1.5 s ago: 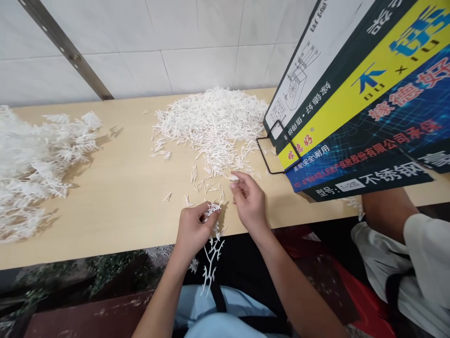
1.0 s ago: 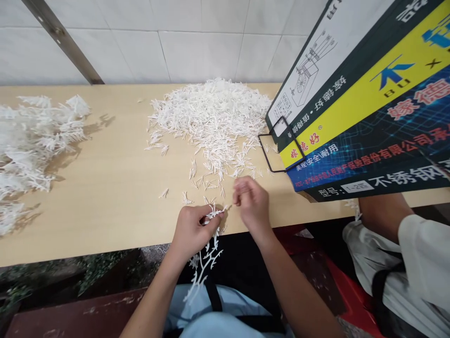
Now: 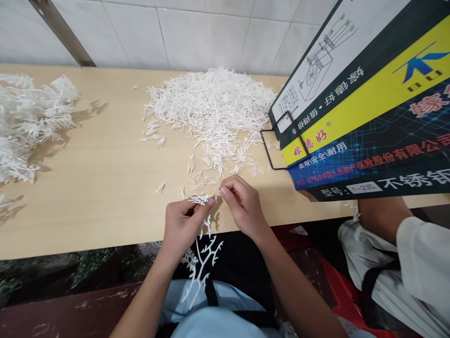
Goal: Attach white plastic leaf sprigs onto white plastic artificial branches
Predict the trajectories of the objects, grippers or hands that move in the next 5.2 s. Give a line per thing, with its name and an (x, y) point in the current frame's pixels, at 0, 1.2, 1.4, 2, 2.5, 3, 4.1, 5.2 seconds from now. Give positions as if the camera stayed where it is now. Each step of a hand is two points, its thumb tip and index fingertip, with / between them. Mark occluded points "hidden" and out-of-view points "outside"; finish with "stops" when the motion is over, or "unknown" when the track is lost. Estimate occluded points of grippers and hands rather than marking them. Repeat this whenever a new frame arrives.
white plastic branch: (202, 246) (204, 250) (199, 252) (206, 249) (191, 262) (201, 248) (224, 234) (210, 213)
left hand: (212, 199)/(196, 220) (219, 210)/(211, 223) (214, 211)/(206, 222) (215, 208)/(208, 222) (214, 223)/(197, 234) (199, 199)/(193, 216) (222, 210)/(225, 201) (205, 214)/(210, 224)
right hand: (224, 187)/(222, 196) (221, 196)/(220, 203) (221, 199)/(221, 204) (214, 201)/(212, 198) (250, 176)/(244, 188) (221, 225)/(215, 226) (243, 184)/(235, 202) (270, 207)/(254, 195)

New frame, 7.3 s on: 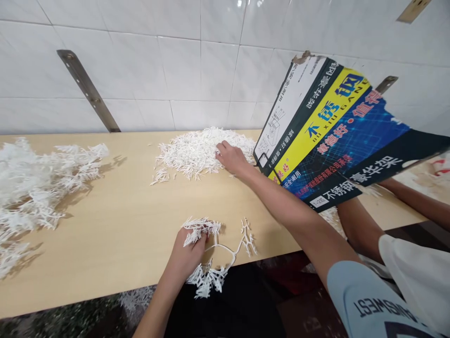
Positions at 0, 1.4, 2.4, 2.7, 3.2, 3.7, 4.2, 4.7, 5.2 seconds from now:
white plastic branch: (213, 252) (211, 212) (208, 211) (209, 212) (208, 213) (207, 213) (207, 213) (207, 213) (207, 206)
left hand: (203, 232)/(205, 242) (218, 180)/(209, 186) (218, 183)/(208, 189) (217, 186)/(210, 193) (218, 187)/(215, 193) (218, 187)/(218, 193) (218, 188)/(207, 192) (219, 188)/(213, 193) (216, 172)/(213, 169)
right hand: (219, 154)/(218, 149) (219, 180)/(214, 179) (218, 172)/(209, 167) (215, 176)/(212, 184) (213, 176)/(212, 183) (220, 166)/(218, 171) (215, 177)/(213, 183) (216, 179)/(213, 184) (214, 177)/(212, 166)

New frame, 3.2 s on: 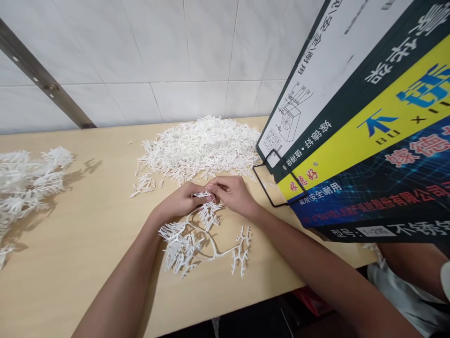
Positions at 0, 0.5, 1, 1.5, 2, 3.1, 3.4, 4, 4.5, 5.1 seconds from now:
white plastic branch: (202, 236) (202, 238) (201, 237) (201, 237) (202, 224) (205, 230) (207, 228) (206, 227) (199, 229) (203, 229)
left hand: (215, 200)/(212, 206) (215, 200)/(215, 206) (215, 201)/(201, 205) (217, 200)/(209, 207) (211, 181)/(208, 173) (214, 199)/(199, 202) (215, 193)/(200, 200) (218, 194)/(203, 198) (213, 196)/(198, 202) (217, 196)/(202, 201)
right hand: (208, 185)/(207, 194) (217, 172)/(214, 177) (211, 186)/(209, 193) (213, 187)/(209, 194) (209, 185)/(207, 170) (215, 184)/(223, 193) (216, 178)/(225, 188) (215, 182)/(225, 191) (232, 168)/(240, 177) (216, 175)/(221, 184)

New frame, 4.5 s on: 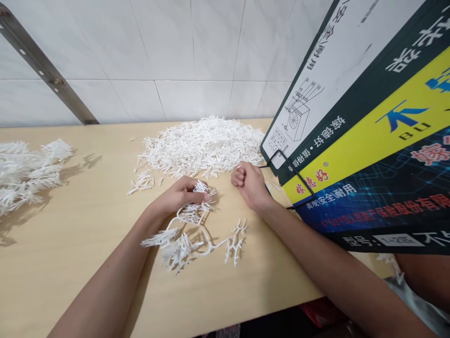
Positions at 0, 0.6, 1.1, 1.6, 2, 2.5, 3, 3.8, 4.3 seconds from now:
white plastic branch: (197, 233) (201, 233) (201, 228) (202, 229) (204, 225) (201, 227) (205, 237) (205, 226) (195, 225)
left hand: (214, 197)/(198, 203) (218, 197)/(201, 203) (213, 185)/(201, 194) (216, 189)/(204, 197) (214, 182)/(201, 193) (215, 190)/(198, 197) (217, 198)/(212, 203) (213, 190)/(199, 197) (207, 199)/(194, 204)
right hand: (234, 168)/(242, 178) (217, 175)/(223, 185) (208, 187)/(208, 185) (214, 184)/(220, 191) (213, 181)/(210, 172) (239, 159)/(240, 168) (213, 183)/(210, 185) (223, 169)/(229, 187) (244, 157)/(240, 177)

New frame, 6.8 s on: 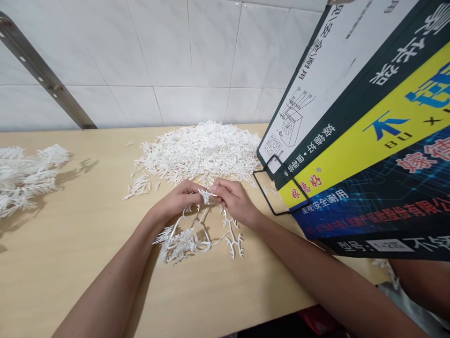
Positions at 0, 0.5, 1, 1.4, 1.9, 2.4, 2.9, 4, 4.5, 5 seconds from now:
white plastic leaf sprig: hidden (213, 183) (205, 194) (211, 199) hidden hidden hidden hidden hidden hidden
left hand: (205, 202)/(197, 206) (200, 208)/(191, 208) (210, 202)/(195, 206) (206, 205)/(196, 210) (206, 201)/(191, 205) (206, 204)/(203, 212) (208, 202)/(193, 206) (208, 203)/(198, 210) (208, 188)/(199, 200) (212, 192)/(208, 183)
right hand: (212, 186)/(218, 199) (215, 179)/(213, 175) (207, 191)/(210, 197) (210, 193)/(213, 201) (200, 204)/(208, 194) (208, 194)/(217, 203) (205, 192)/(203, 184) (205, 194)/(206, 195) (208, 187)/(209, 183) (205, 195)/(208, 195)

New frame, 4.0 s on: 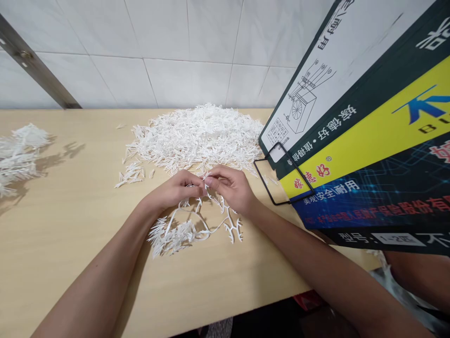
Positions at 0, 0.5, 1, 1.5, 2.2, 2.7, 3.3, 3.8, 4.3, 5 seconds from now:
white plastic branch: (194, 222) (194, 214) (198, 211) (196, 205) (197, 210) (198, 215) (200, 208) (199, 214) (198, 210) (197, 215)
white plastic leaf sprig: hidden (219, 175) (215, 180) (209, 182) (211, 178) hidden hidden hidden hidden hidden
white plastic leaf sprig: hidden hidden hidden hidden hidden (223, 164) (210, 173) hidden hidden hidden
white plastic leaf sprig: hidden hidden hidden hidden hidden hidden hidden (221, 169) (209, 178) hidden
left hand: (206, 193)/(196, 199) (207, 177)/(197, 188) (211, 181)/(207, 171) (203, 185)/(209, 174) (211, 182)/(211, 174) (214, 188)/(212, 182) (215, 181)/(206, 171) (211, 187)/(209, 189) (214, 182)/(206, 187) (212, 177)/(207, 180)
right hand: (203, 182)/(205, 183) (207, 175)/(207, 171) (203, 184)/(207, 184) (214, 170)/(215, 182) (208, 179)/(212, 185) (221, 163)/(222, 165) (208, 175)/(209, 184) (224, 163)/(225, 176) (206, 178)/(209, 178) (222, 163)/(217, 157)

